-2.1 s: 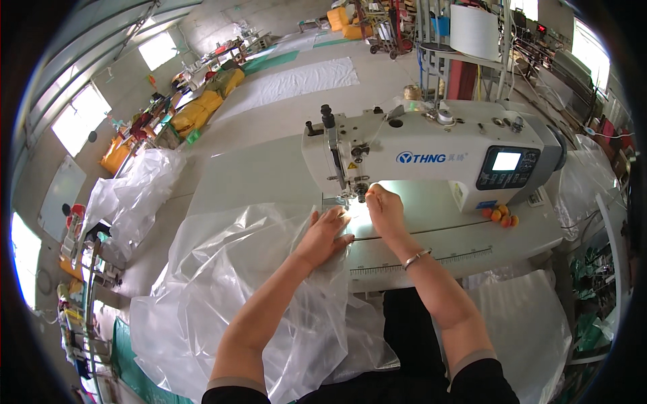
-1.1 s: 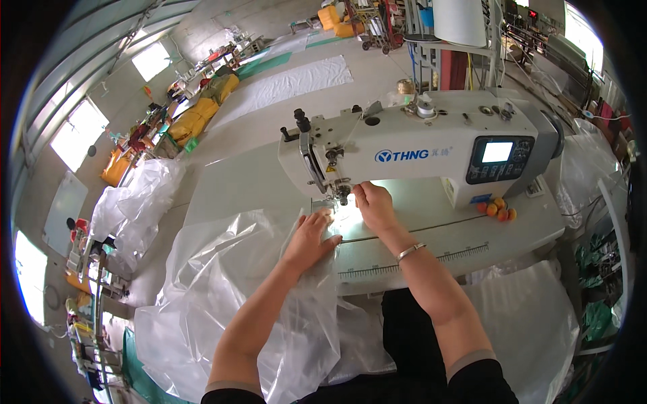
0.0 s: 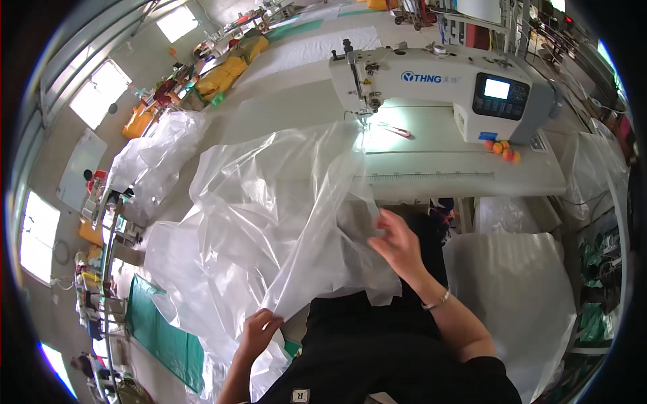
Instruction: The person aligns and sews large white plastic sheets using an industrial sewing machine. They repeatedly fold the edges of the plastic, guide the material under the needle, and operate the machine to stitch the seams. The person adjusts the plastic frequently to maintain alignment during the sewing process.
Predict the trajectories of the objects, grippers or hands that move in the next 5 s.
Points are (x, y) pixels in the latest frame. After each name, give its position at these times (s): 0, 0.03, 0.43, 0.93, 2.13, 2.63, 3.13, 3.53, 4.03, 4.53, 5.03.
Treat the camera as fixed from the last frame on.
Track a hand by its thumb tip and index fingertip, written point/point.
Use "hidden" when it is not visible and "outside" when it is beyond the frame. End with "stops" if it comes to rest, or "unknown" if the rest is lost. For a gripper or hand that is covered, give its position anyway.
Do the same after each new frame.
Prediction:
large translucent white plastic sheet: (268, 232) (270, 231) (269, 239) (272, 240) (263, 230) (269, 227) (268, 213) (273, 206) (270, 206) (274, 193) (274, 188)
left hand: (280, 317)/(277, 318) (279, 321)/(277, 321) (327, 292)/(321, 258) (341, 285)/(349, 271) (364, 288)/(355, 290) (368, 290)/(356, 291) (358, 269)/(348, 272) (366, 228)/(361, 236) (364, 193)/(370, 186) (361, 167)/(368, 160) (357, 130)/(356, 122)
right hand: (374, 240)/(379, 219) (366, 237)/(368, 218) (310, 345)/(302, 331) (368, 284)/(371, 281) (371, 206)/(374, 207) (378, 148)/(382, 148) (379, 157)/(380, 155) (379, 152)/(379, 151) (378, 190)/(379, 185) (371, 189)/(370, 185) (365, 159)/(365, 150)

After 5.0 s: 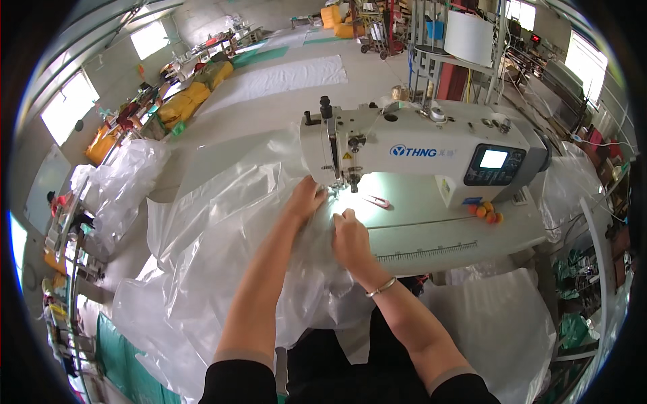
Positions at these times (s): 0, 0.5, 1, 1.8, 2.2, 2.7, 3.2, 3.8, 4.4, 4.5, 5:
large translucent white plastic sheet: (238, 263) (236, 283) (234, 302) (251, 318) (261, 315) (258, 326) (245, 340) (235, 306) (235, 286) (233, 280) (234, 262)
left hand: (326, 193)/(325, 182) (290, 340)/(272, 327) (229, 367)/(231, 361) (217, 354)/(229, 350) (330, 365)/(331, 353) (316, 383)/(327, 364) (327, 382)/(329, 372) (344, 384)/(349, 376) (326, 367)/(335, 358) (326, 357)/(334, 349) (333, 314)/(336, 308)
right hand: (336, 230)/(336, 220) (366, 296)/(375, 269) (310, 297)/(302, 282) outside (331, 397)/(330, 388) (381, 356)/(383, 350) (338, 386)/(327, 377) (329, 313)/(330, 309) (347, 259)/(353, 254) (346, 254)/(351, 249) (345, 239)/(349, 236)

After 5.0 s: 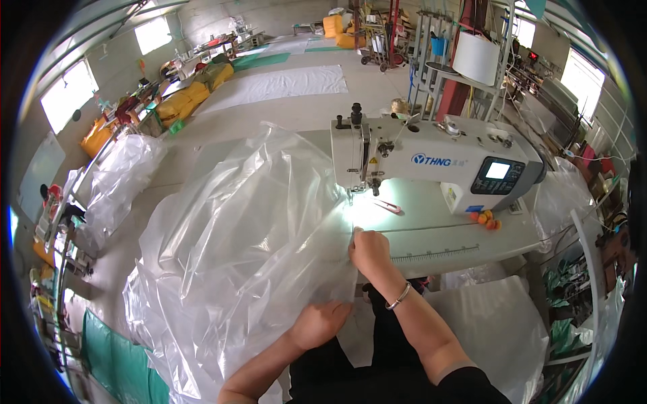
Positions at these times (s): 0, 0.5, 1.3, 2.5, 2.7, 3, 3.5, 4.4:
large translucent white plastic sheet: (243, 263) (241, 252) (240, 271) (251, 260) (247, 258) (251, 255) (247, 256) (241, 294)
left hand: (345, 315)/(349, 309) (350, 268)/(351, 266) (340, 252)/(350, 239) (330, 200)/(328, 198) (285, 180)/(290, 166) (280, 196)/(286, 179) (261, 208)/(274, 199) (321, 380)/(334, 354)
right hand: (355, 242)/(358, 239) (356, 232)/(357, 231) (358, 256)/(357, 251) (356, 221)/(363, 218) (349, 217)/(357, 215) (351, 217)/(355, 218) (352, 214)/(357, 216) (341, 300)/(347, 290)

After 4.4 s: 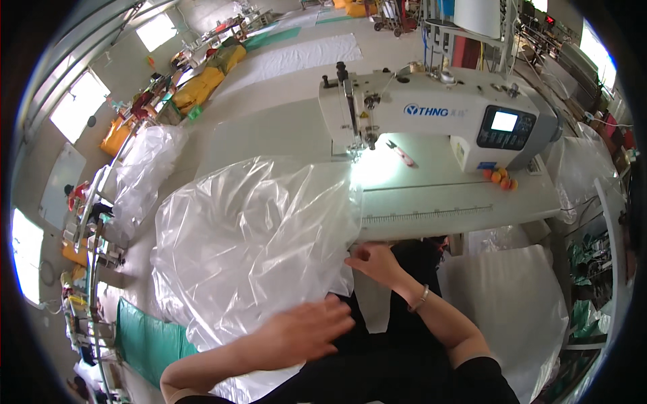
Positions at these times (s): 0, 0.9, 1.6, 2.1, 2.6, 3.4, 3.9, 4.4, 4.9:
large translucent white plastic sheet: (253, 258) (228, 261) (216, 246) (236, 254) (244, 269) (245, 268) (258, 266) (257, 265) (278, 261)
left hand: (320, 341)/(333, 313) (276, 341)/(273, 330) (225, 253)/(209, 236) (227, 295)/(229, 289) (312, 366)/(307, 356) (319, 301)/(304, 280) (337, 332)/(346, 318) (338, 332)/(340, 326) (361, 216)/(357, 192)
right hand: (351, 261)/(357, 251) (290, 318)/(294, 317) (291, 295)/(285, 291) (364, 305)/(358, 309) (358, 284)/(356, 278) (357, 267)/(369, 252) (313, 330)/(309, 321) (343, 267)/(338, 257) (392, 270)/(390, 272)

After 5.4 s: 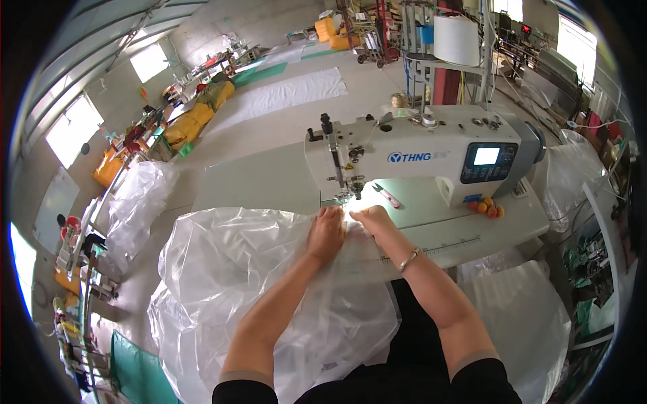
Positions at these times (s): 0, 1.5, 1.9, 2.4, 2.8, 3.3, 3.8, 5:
left hand: (343, 223)/(342, 213) (346, 225)/(345, 212) (347, 225)/(348, 215) (349, 224)/(348, 213) (346, 223)/(347, 212) (349, 222)/(351, 215) (348, 221)/(349, 217) (343, 284)/(343, 256)
right hand: (351, 213)/(361, 222) (352, 210)/(356, 214) (357, 213)/(361, 216) (359, 218)/(364, 215) (354, 226)/(353, 219) (363, 245)/(367, 229) (359, 237)/(365, 235) (346, 233)/(349, 228)

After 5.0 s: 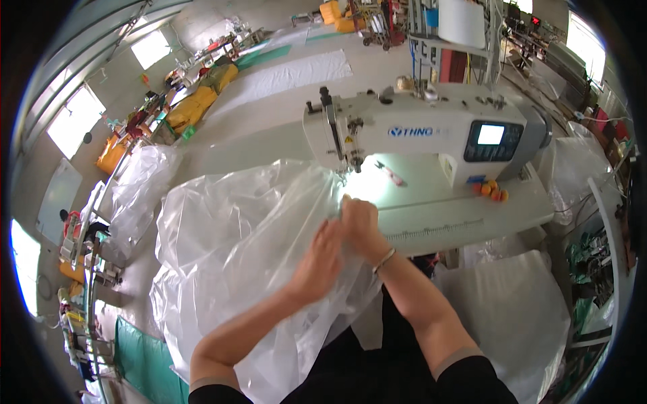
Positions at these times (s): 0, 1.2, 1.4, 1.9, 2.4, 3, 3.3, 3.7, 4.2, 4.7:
large translucent white plastic sheet: (258, 273) (256, 295) (257, 300) (257, 304) (244, 295) (245, 283) (246, 273) (247, 263) (249, 273) (249, 291)
left hand: (340, 263)/(340, 233) (329, 334)/(328, 319) (343, 336)/(344, 327) (354, 336)/(349, 335) (359, 345)/(357, 344) (351, 342)/(348, 339) (347, 321)/(346, 315) (325, 339)/(324, 331) (302, 357)/(307, 352) (327, 358)/(330, 346)
right hand: (344, 211)/(347, 206) (338, 299)/(339, 303) (335, 338)/(336, 335) (344, 374)/(352, 367) (322, 323)/(321, 321) (352, 247)/(355, 241) (350, 244)/(354, 234) (345, 211)/(349, 207) (349, 253)/(359, 228) (353, 348)/(352, 342)

